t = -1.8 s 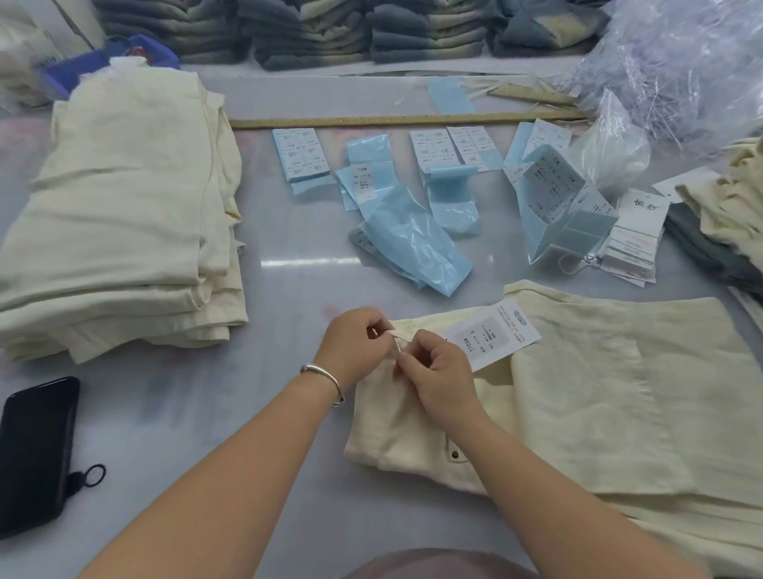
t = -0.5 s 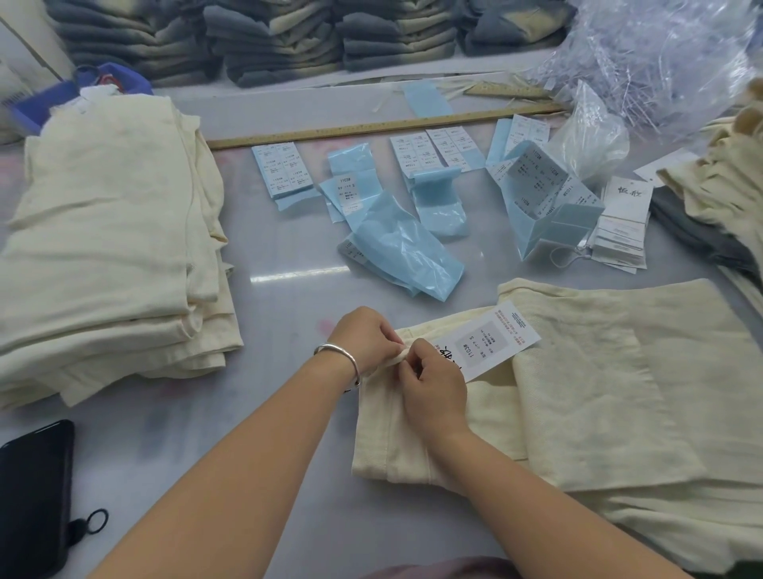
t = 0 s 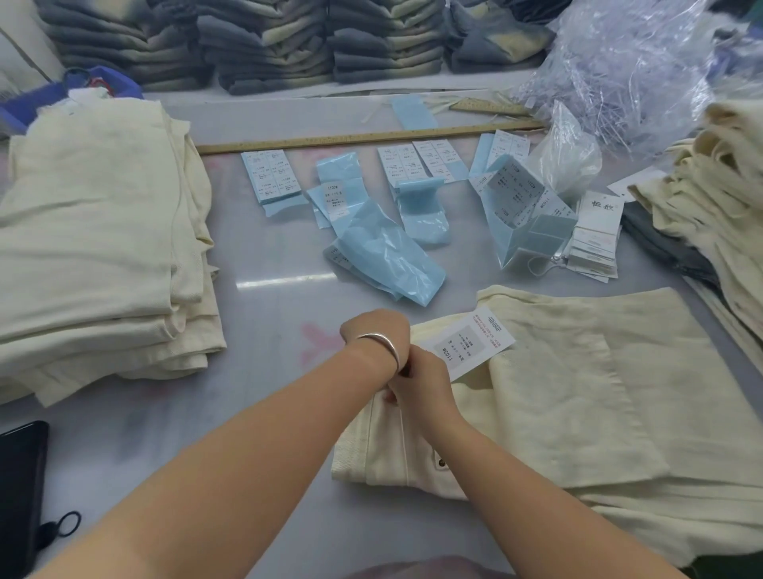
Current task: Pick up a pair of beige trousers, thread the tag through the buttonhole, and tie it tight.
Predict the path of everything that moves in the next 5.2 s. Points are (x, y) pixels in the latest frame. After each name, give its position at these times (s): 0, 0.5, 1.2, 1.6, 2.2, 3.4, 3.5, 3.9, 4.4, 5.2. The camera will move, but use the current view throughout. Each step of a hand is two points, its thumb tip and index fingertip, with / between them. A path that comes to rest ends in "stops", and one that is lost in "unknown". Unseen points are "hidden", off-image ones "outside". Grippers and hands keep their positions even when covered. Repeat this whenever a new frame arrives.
beige trousers: (548, 400) (554, 399) (535, 397) (535, 397) (535, 397) (535, 397) (535, 397) (545, 403) (590, 447) (678, 373)
white hang tag: (470, 343) (477, 337) (413, 352) (408, 362) (411, 362) (403, 356) (400, 353) (431, 345) (425, 356) hidden
left hand: (379, 340)/(391, 344) (374, 341)/(363, 350) (384, 331)/(384, 322) (391, 341)/(398, 336) (390, 343)/(381, 333) (397, 361)/(384, 344) (400, 361)/(385, 346) (393, 395)/(338, 352) (406, 423)/(397, 407) (689, 353)/(656, 317)
right hand: (389, 372)/(385, 375) (384, 368)/(398, 375) (416, 321)/(415, 320) (412, 336)/(410, 326) (404, 346)/(408, 337) (400, 362)/(406, 352) (401, 363)/(407, 353) (559, 365)/(626, 360) (509, 377)/(501, 334) outside

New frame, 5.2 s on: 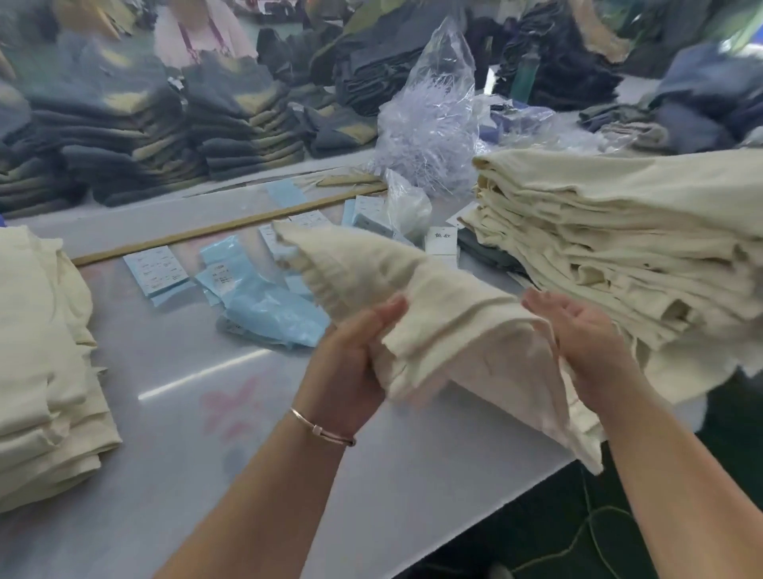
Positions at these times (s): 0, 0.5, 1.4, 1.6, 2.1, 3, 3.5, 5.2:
beige trousers: (447, 328) (602, 64) (668, 194) (663, 194) (683, 188) (627, 209) (505, 163) (505, 163)
beige trousers: (36, 334) (36, 334) (36, 334) (36, 334) (36, 334) (36, 334) (36, 334) (33, 380)
left hand: (412, 308)/(421, 296) outside outside/(757, 151) (678, 107)/(698, 143) outside/(718, 100) (589, 193)/(587, 187) (477, 247)/(483, 247) (173, 405)/(177, 409)
right hand: (517, 292)/(511, 316) outside (740, 154)/(760, 153) outside outside outside (549, 193)/(579, 186) (149, 373)/(139, 373)

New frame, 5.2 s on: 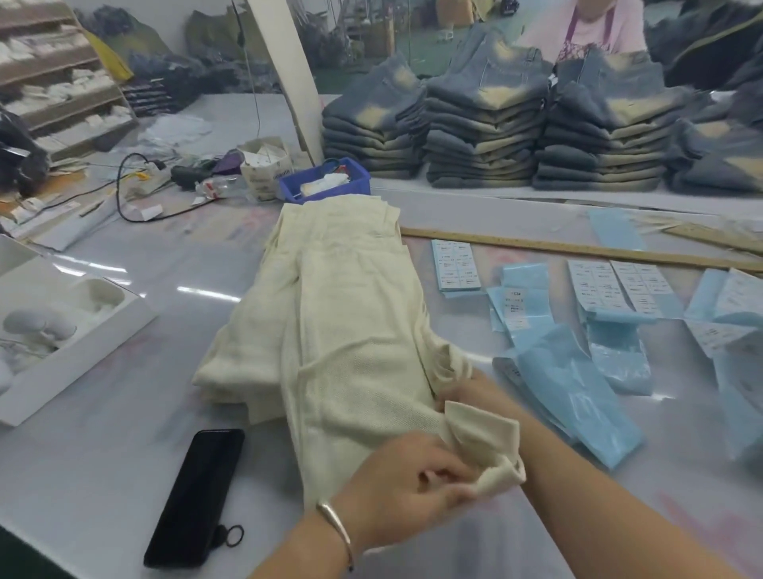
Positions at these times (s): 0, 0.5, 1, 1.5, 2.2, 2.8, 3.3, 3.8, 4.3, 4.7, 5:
beige trousers: (364, 352) (533, 562) outside outside outside outside outside outside outside outside outside
left hand: (472, 481)/(468, 480) (379, 405)/(410, 417) (503, 563)/(527, 521) outside outside outside outside outside/(691, 572) outside outside outside/(699, 572)
right hand: (435, 393)/(426, 385) (632, 542)/(601, 510) outside outside outside outside outside outside outside outside outside

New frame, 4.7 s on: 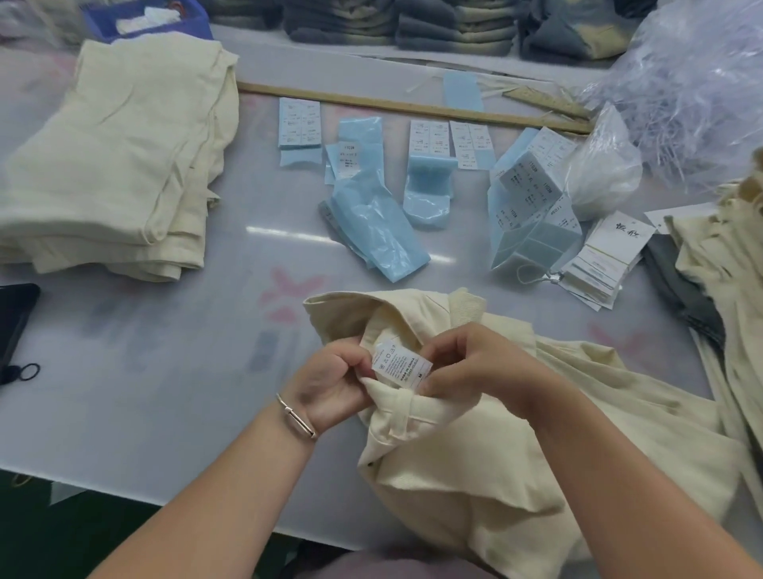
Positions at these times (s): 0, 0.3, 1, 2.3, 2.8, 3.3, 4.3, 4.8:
beige trousers: (525, 430) (521, 428) (519, 415) (454, 407) stops
blue sticker backing sheet: (370, 209) (370, 209) (370, 209) (381, 235) (376, 243) (380, 241) (378, 246) (375, 248)
small white size sticker: (348, 159) (348, 159) (348, 159) (348, 159) (348, 159) (336, 162) (330, 164) (327, 165)
left hand: (376, 377)/(422, 345) (382, 363)/(404, 322) (365, 387)/(365, 372) (368, 183)/(360, 161) (348, 181)/(346, 169) (348, 178)/(344, 172) (350, 183)/(341, 173) (342, 173)/(343, 168)
right hand: (421, 393)/(414, 385) (435, 363)/(436, 384) (381, 362)/(418, 397) (392, 196)/(397, 206) (362, 179)/(363, 163) (368, 172)/(379, 167) (360, 171)/(361, 166) (346, 169)/(354, 166)

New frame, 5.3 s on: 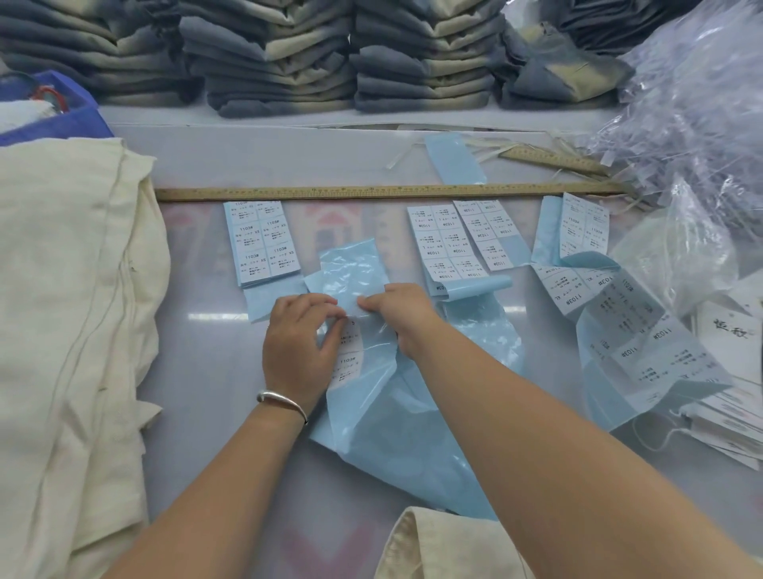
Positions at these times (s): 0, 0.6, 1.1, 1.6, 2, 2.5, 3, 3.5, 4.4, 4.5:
blue sticker backing sheet: (393, 394) (408, 388) stops
small white size sticker: (347, 352) (420, 384) outside outside outside outside outside outside outside outside
left hand: (339, 317)/(338, 315) (383, 361)/(397, 357) (751, 512)/outside outside outside outside outside outside outside outside
right hand: (354, 303)/(360, 303) (459, 322)/(452, 303) outside (731, 398)/(736, 394) (740, 396)/(738, 389) outside outside outside outside outside

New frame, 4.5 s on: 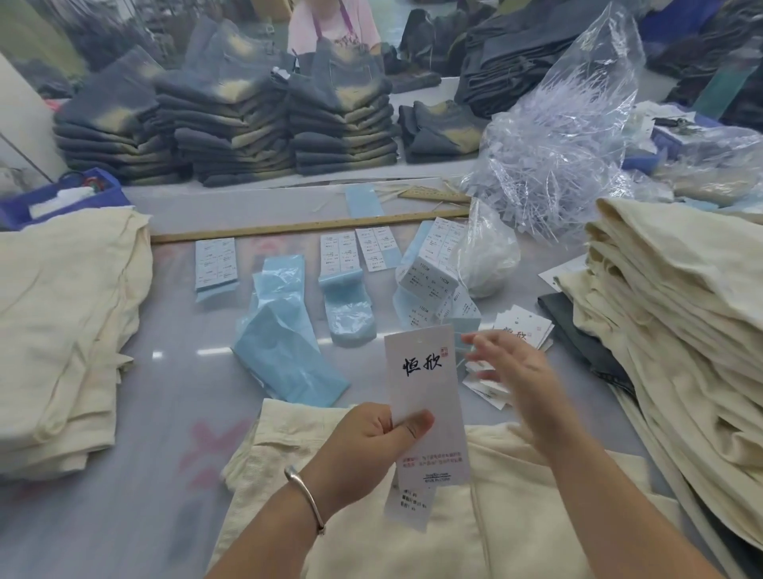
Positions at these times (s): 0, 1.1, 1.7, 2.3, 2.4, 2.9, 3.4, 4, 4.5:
small white size sticker: (410, 501) (389, 497) (392, 487) (379, 460) (378, 461) (354, 456) (350, 436) (374, 439) (371, 429)
white hang tag: (427, 404) (418, 507) (408, 459) (429, 429) (428, 430) (376, 415) (389, 427) (384, 447) (377, 424)
white hang tag: hidden hidden (438, 465) (502, 350) (497, 349) (490, 363) stops
left hand: (426, 411)/(429, 438) (424, 402)/(409, 430) (397, 405)/(418, 415) (372, 388)/(378, 415) (374, 388)/(381, 417) (345, 384)/(358, 417) (349, 413)/(346, 388) (390, 427)/(391, 391) (384, 408)/(344, 353)
right hand: (466, 343)/(462, 342) (395, 436)/(418, 417) (433, 390)/(442, 396) (523, 343)/(539, 322) (503, 349)/(512, 327) (386, 453)/(376, 385) (406, 424)/(376, 411) (402, 426)/(368, 413) (384, 428)/(362, 404)

